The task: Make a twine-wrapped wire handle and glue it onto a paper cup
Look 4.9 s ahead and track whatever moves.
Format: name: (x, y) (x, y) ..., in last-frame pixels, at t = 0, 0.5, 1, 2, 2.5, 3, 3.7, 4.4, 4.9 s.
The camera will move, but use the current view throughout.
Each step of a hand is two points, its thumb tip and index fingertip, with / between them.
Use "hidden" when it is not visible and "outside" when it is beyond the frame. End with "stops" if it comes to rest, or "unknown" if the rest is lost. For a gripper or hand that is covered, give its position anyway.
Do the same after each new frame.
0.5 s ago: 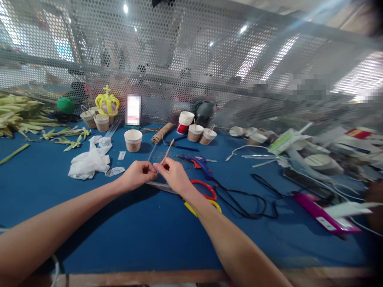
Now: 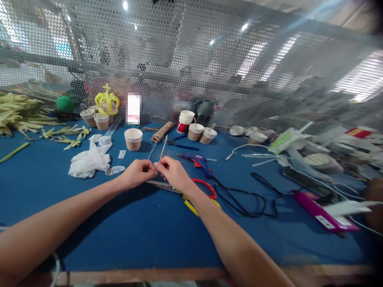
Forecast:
right hand: (155, 164)/(159, 170) (154, 165)/(159, 170) (153, 165)/(157, 167) (154, 162)/(162, 169) (155, 163)/(160, 169) (155, 164)/(162, 170) (163, 152)/(164, 161) (156, 161)/(160, 166) (158, 159)/(162, 166)

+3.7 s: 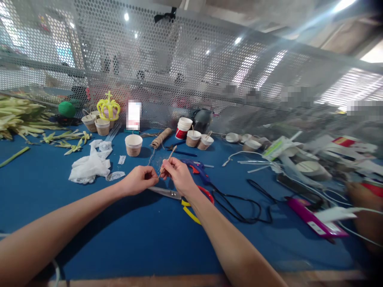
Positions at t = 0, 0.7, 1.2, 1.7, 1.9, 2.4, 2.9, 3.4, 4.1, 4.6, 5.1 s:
right hand: (163, 159)/(164, 167) (156, 167)/(160, 172) (158, 165)/(161, 172) (158, 165)/(162, 173) (157, 165)/(163, 174) (156, 167)/(159, 172) (156, 166)/(160, 174) (155, 166)/(161, 176) (157, 166)/(160, 173) (155, 167)/(158, 173) (156, 168)/(160, 175)

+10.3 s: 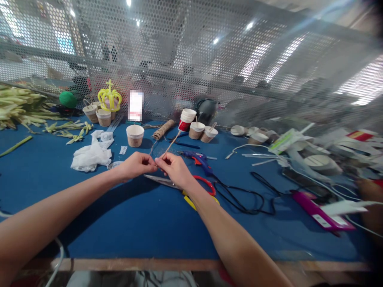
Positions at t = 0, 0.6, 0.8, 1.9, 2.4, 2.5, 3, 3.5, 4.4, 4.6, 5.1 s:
twine-wrapped wire: (170, 146) (170, 146) (168, 146) (152, 134) (149, 138) (145, 138) (142, 137) (140, 144) (138, 144) (136, 144) (133, 143)
blue hot glue gun: (200, 159) (200, 159) (200, 159) (200, 159) (200, 159) (200, 159) (200, 159) (200, 159) (198, 157) (200, 145) (184, 159)
left hand: (159, 168)/(153, 170) (158, 168)/(153, 171) (158, 169)/(153, 171) (158, 156)/(157, 160) (156, 154)/(157, 157) (156, 152)/(154, 155) (154, 146)/(149, 150) (156, 158)/(153, 161) (154, 156)/(154, 160) (154, 154)/(153, 159) (151, 151)/(150, 154)
right hand: (155, 159)/(159, 165) (156, 158)/(162, 166) (155, 159)/(162, 167) (155, 156)/(160, 164) (156, 155)/(159, 161) (155, 157)/(157, 162) (154, 159)/(158, 164) (156, 160)/(160, 165) (200, 165)/(203, 163) (200, 157)/(201, 153) (175, 168)/(176, 173)

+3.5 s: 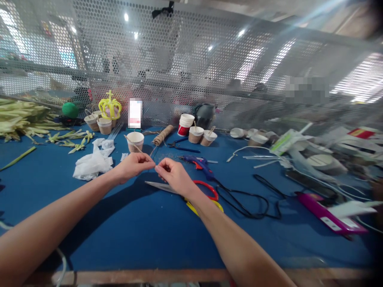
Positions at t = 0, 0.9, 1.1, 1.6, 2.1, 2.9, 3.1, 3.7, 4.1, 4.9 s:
blue hot glue gun: (200, 163) (198, 162) (199, 150) (183, 165) (182, 166) (183, 166) (183, 166) (183, 166) (185, 166) (198, 154)
left hand: (156, 164)/(153, 168) (154, 162)/(155, 167) (154, 161)/(154, 165) (151, 157)/(150, 160) stops
right hand: (156, 167)/(160, 171) (201, 170)/(204, 167) (200, 161)/(201, 158) (175, 174)/(177, 178) (174, 176)/(178, 182) (175, 175)/(180, 183) (175, 176)/(180, 183) (175, 175)/(181, 183) (176, 173)/(181, 183) (193, 160)/(194, 165)

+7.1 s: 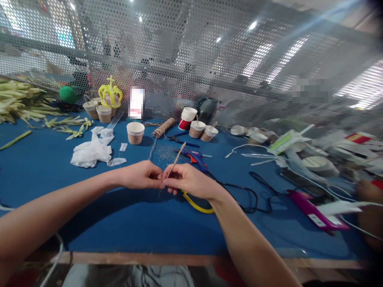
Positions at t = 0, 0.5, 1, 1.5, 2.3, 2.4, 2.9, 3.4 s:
twine-wrapped wire: (172, 167) (178, 164) (179, 159) (178, 158) (182, 154) stops
left hand: (167, 186)/(158, 189) (166, 182)/(159, 186) (166, 179)/(160, 180) (161, 179)/(157, 181) (161, 174)/(157, 177) (161, 174)/(157, 177) (161, 175)/(159, 179) (164, 173)/(156, 176)
right hand: (162, 181)/(164, 182) (167, 174)/(170, 177) (165, 171)/(168, 174) (162, 175)/(163, 175) (167, 169)/(169, 170) (167, 168)/(169, 169) stops

